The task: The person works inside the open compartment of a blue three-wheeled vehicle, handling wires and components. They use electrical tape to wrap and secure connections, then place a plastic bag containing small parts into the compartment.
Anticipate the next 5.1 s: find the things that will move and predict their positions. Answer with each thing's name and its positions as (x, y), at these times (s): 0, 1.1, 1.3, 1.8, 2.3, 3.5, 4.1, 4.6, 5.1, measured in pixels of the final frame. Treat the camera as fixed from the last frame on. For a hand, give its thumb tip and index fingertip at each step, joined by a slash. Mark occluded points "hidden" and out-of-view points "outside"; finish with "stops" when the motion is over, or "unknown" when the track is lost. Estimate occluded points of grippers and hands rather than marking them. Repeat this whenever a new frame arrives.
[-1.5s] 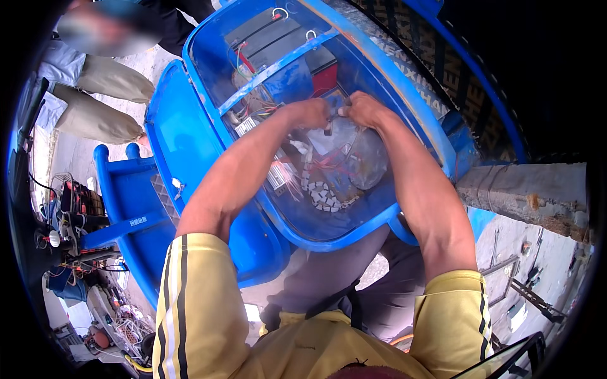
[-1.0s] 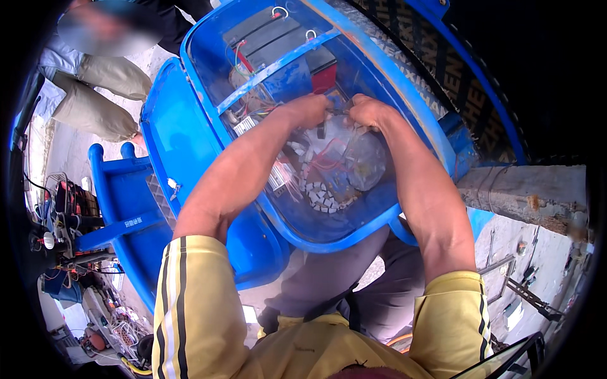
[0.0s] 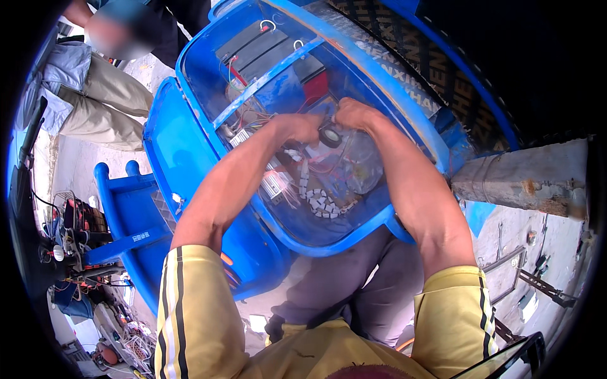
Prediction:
black electrical tape roll: (330, 136) (312, 118) (312, 120) (317, 127) (312, 121) (330, 139) (321, 141) (310, 112) (331, 135)
left hand: (314, 149)/(321, 130) (304, 122)/(316, 110) (307, 121)/(314, 112) (327, 124)/(322, 109) (317, 115)/(315, 107) (325, 155)/(325, 138) (320, 138)/(314, 127) (313, 109)/(312, 97) (318, 124)/(321, 116)

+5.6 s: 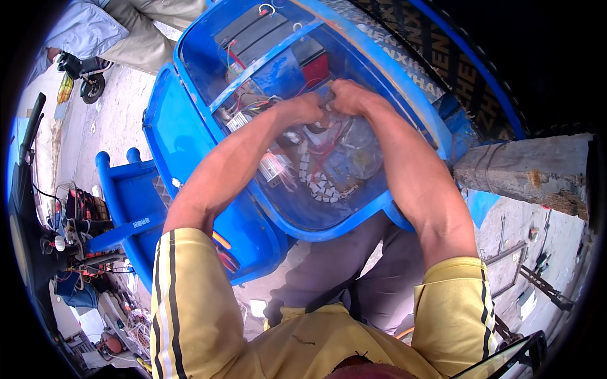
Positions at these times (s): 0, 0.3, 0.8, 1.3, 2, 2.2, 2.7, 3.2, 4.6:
black electrical tape roll: (321, 124) (321, 123) (318, 105) (324, 96) (333, 116) (330, 119) (325, 122) (326, 119) (332, 111)
left hand: (328, 124)/(324, 114) (317, 121)/(313, 105) (322, 92)/(320, 87) (323, 102)/(320, 89) (332, 122)/(329, 107) (332, 122)/(330, 105) (326, 121)/(324, 106) (326, 115)/(310, 99) (322, 105)/(321, 91)

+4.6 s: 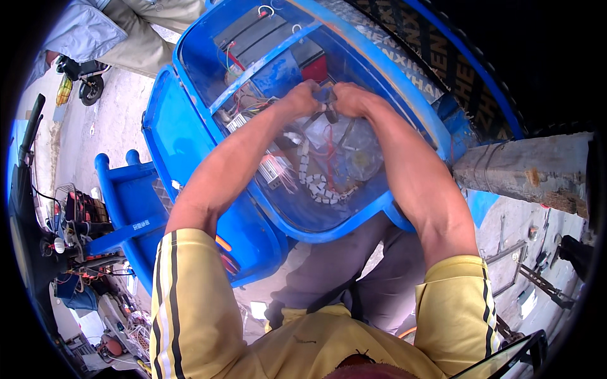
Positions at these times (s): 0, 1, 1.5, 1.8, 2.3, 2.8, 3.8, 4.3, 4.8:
black electrical tape roll: (331, 113) (318, 122) (319, 108) (316, 96) (322, 106) (327, 115) (318, 114) (319, 119) (322, 122)
left hand: (321, 107)/(320, 93) (324, 121)/(321, 108) (321, 101)/(317, 89) (318, 87)/(318, 82) (319, 104)/(316, 88) (321, 111)/(325, 103) (317, 106)/(326, 102) (327, 108)/(327, 105) (332, 114)/(324, 111)

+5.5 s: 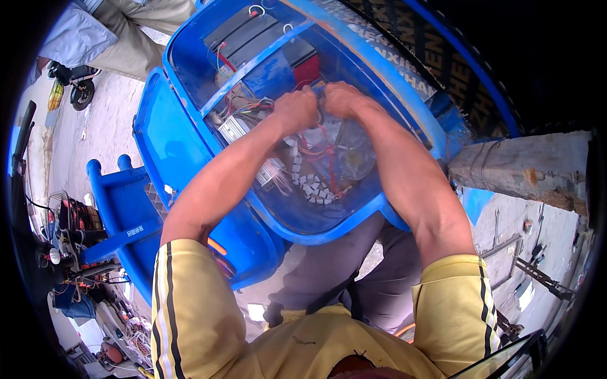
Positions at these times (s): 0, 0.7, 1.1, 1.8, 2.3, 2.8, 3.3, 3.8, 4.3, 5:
black electrical tape roll: (317, 117) (315, 92) (320, 94) (322, 119) (326, 115) (320, 108) (313, 99) (312, 84) (319, 90) (319, 119)
left hand: (309, 111)/(304, 93) (309, 92)/(310, 79) (314, 96)/(313, 91) (318, 112)/(320, 103) (321, 116)/(322, 108) (312, 107)/(307, 91) (317, 87)/(315, 84) (319, 95)/(315, 79) (315, 97)/(313, 83) (324, 117)/(320, 108)

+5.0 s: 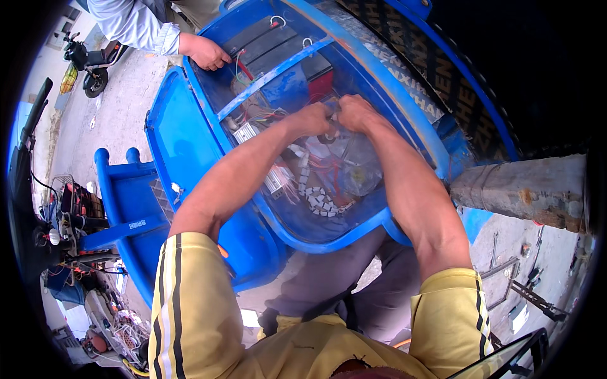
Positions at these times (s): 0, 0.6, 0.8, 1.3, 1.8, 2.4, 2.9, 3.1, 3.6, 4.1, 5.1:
black electrical tape roll: (329, 134) (329, 113) (332, 108) (335, 107) (333, 123) (326, 127) (329, 132) (321, 132) (324, 119) (326, 106) (331, 118)
left hand: (334, 132)/(331, 123) (332, 112)/(335, 103) (333, 120)/(336, 103) (332, 118)/(329, 97) (328, 116)/(326, 113) (326, 118)/(324, 110) (331, 127)/(324, 125) (329, 131)/(319, 124) (321, 121)/(316, 104) (328, 100)/(326, 89) (324, 118)/(328, 105)

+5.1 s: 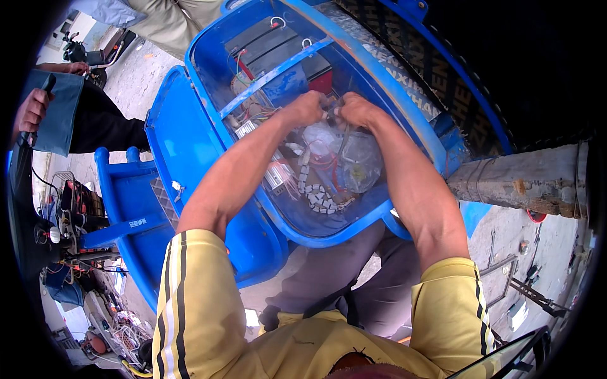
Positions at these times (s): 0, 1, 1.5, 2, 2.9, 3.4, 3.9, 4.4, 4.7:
black electrical tape roll: (331, 117) (334, 125) (331, 120) (333, 122) hidden hidden (327, 99) (329, 107) (329, 107)
left hand: (324, 117)/(328, 105) (328, 131)/(317, 119) (328, 130)/(322, 122) (326, 116)/(327, 110) (326, 117)/(319, 103) (327, 115)/(321, 99) (326, 99)/(322, 86) (328, 112)/(326, 104) (326, 113)/(325, 106)

